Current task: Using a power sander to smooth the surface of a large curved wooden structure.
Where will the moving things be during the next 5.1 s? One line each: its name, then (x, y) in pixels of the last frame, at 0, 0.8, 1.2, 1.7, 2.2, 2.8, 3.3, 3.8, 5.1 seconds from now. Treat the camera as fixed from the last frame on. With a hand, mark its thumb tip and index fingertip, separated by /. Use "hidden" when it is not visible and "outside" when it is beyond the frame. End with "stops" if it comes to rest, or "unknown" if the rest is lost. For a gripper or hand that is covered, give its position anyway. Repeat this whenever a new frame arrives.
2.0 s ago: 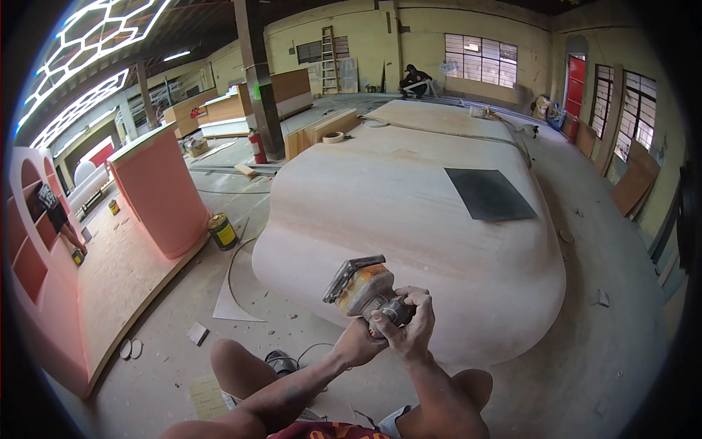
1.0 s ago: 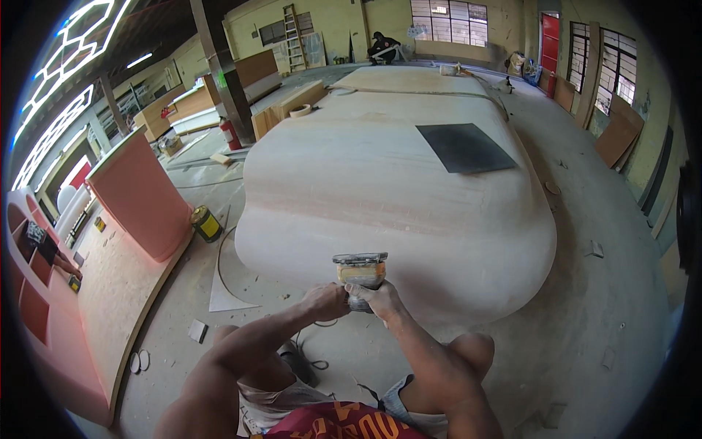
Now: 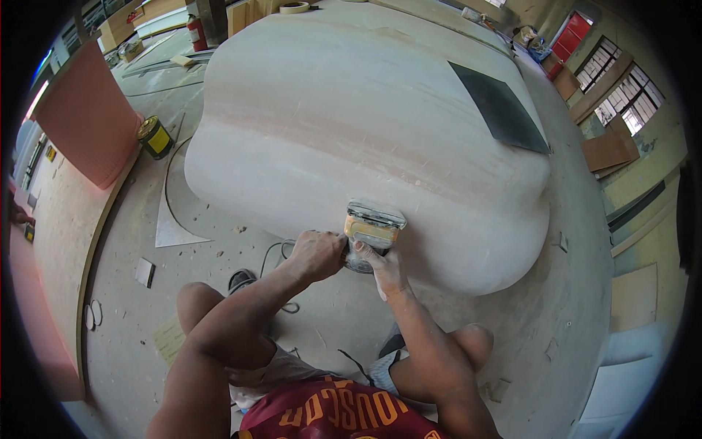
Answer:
orange and grey power sander: (371, 235) (358, 250) (360, 249) (362, 250) (362, 240) (376, 174) (383, 178) (365, 197) (364, 177)
left hand: (340, 256)/(335, 251) (331, 271)/(324, 270) (332, 270)/(326, 269) (334, 271)/(327, 270) (361, 284)/(352, 260) (375, 213)/(353, 191) (400, 209)/(368, 154) (381, 193)/(349, 147) (281, 210)/(256, 175)
right hand: (358, 243)/(359, 231) (341, 268)/(344, 252) (342, 268)/(347, 250) (342, 268)/(346, 251) (359, 260)/(364, 247) (365, 174)/(399, 157) (394, 198)/(411, 182) (392, 289)/(402, 278) (399, 236)/(403, 211)

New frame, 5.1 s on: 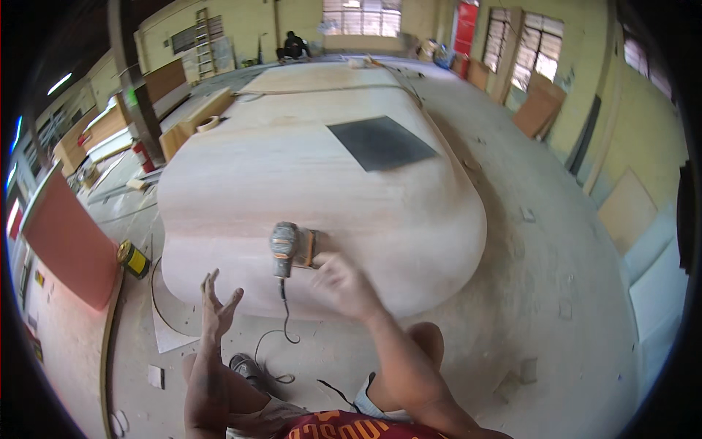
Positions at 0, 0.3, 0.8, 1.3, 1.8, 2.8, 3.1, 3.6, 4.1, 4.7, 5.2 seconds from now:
large black sandpaper sheet: (382, 143) (382, 143) (388, 145) (668, 222) (478, 228) (517, 409) (558, 262) (514, 136) (507, 173) hidden hidden
small worn sandpaper piece: hidden hidden hidden hidden hidden (449, 175) (449, 175) (449, 175) (449, 175) (449, 180) (487, 169)
left hand: (240, 292)/(215, 270) (237, 293)/(220, 278) (229, 276)/(221, 266) (192, 250)/(188, 238) (370, 158)/(372, 131) (412, 165)/(393, 146) (408, 173)/(387, 154) (518, 149)/(501, 144) (515, 160)/(515, 168) (635, 130)/(649, 126) (633, 253)/(641, 261)
right hand: (317, 279)/(320, 261) (387, 167)/(376, 185) (414, 155)/(417, 156) (670, 280)/(674, 270) (481, 262)/(478, 259) (531, 416)/(524, 423) (582, 277)/(579, 283) (528, 148)/(525, 150) (480, 181)/(480, 183) (452, 205)/(455, 202) (486, 188)/(484, 187)

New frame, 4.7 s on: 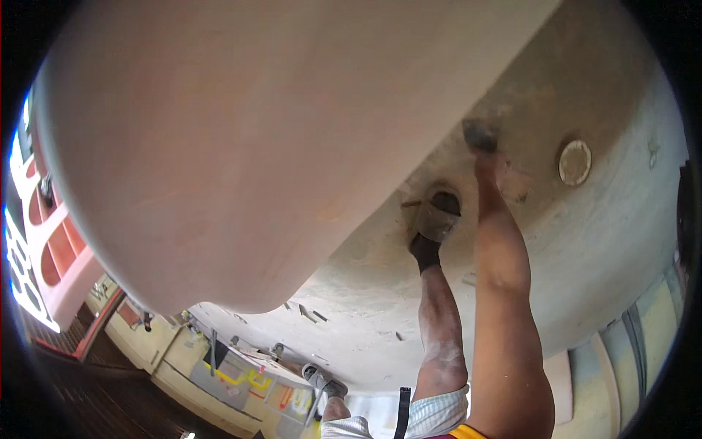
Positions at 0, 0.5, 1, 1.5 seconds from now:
large black sandpaper sheet: hidden hidden (323, 397) (273, 396)
small worn sandpaper piece: (479, 135) (438, 296) (300, 380) (233, 345)
left hand: outside (316, 431)/(319, 433) (326, 405)/(332, 403) (279, 404)/(291, 405)
right hand: (461, 150)/(479, 149) (462, 253)/(473, 242) (329, 340)/(342, 336) (240, 300)/(244, 299)

